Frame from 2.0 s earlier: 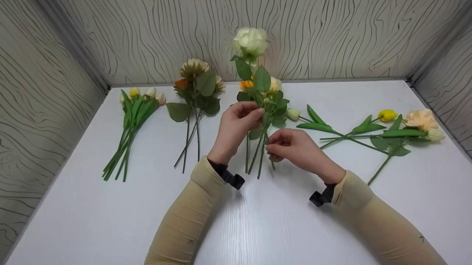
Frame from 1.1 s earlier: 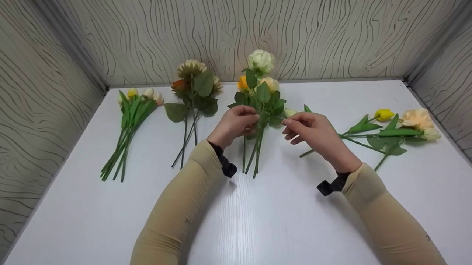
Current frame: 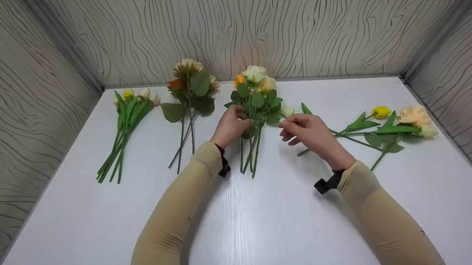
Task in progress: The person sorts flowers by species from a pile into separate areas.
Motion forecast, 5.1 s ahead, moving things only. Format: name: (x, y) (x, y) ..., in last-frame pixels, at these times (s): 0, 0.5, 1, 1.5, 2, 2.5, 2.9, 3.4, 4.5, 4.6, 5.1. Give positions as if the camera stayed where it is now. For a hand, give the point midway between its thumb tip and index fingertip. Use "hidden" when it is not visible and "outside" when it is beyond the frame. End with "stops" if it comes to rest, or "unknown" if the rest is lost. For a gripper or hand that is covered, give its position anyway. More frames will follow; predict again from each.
yellow tulip: (344, 131) (344, 131) (344, 131) (344, 131) (344, 131) (344, 131) (345, 131) (353, 116) (286, 111) stops
left hand: (254, 122) (256, 125) (255, 127) (252, 124) (249, 119) (295, 144) (321, 177) (311, 157) (292, 144) (292, 143) (285, 141)
right hand: (285, 133) (285, 133) (285, 133) (285, 133) (304, 125) (359, 131) (362, 134) (367, 119) (295, 116) stops

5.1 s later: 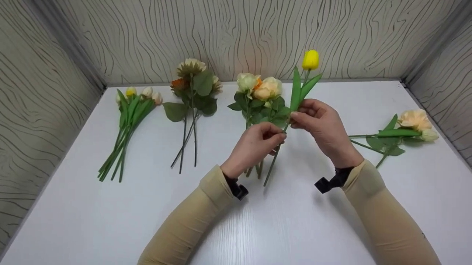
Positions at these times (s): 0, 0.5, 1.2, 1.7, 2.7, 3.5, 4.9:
yellow tulip: (294, 112) (173, 102) (132, 120) stops
white tulip with spread leaves: (378, 135) (378, 135) (378, 135) (378, 135) (378, 135) (355, 119) (296, 121)
left hand: (288, 142) (181, 126) (139, 140) (140, 138) (300, 162) (304, 147) (294, 149)
right hand: (298, 116) (293, 118) (290, 122) (296, 119) (369, 133) (359, 125) (299, 122)

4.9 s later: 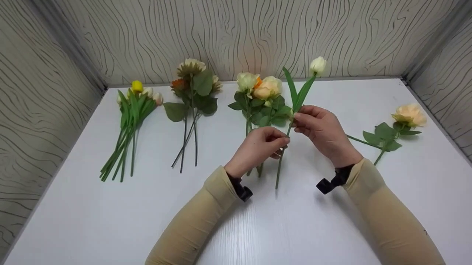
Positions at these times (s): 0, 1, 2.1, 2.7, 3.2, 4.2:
white tulip with spread leaves: (293, 118) (181, 102) (126, 123) (127, 122) stops
white tulip: (353, 138) (353, 138) (353, 138) (353, 138) (324, 127) (343, 115)
left hand: (294, 148) (189, 118) (138, 138) (135, 132) (217, 127) (303, 158)
right hand: (299, 120) (296, 122) (295, 124) (296, 125) (327, 126) (348, 124)

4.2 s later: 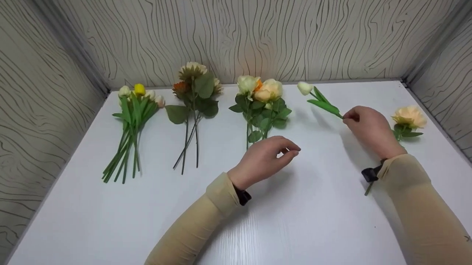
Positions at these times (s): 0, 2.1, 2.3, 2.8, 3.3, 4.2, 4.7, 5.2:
white tulip: (341, 116) hidden (132, 122) stops
peach rose: (399, 135) (399, 135) (399, 135) (399, 135) (399, 135) (392, 145) (387, 143) (330, 110)
right hand: (348, 126) (287, 124) (285, 126) (285, 127) (291, 128) (404, 145) (393, 142) (338, 107)

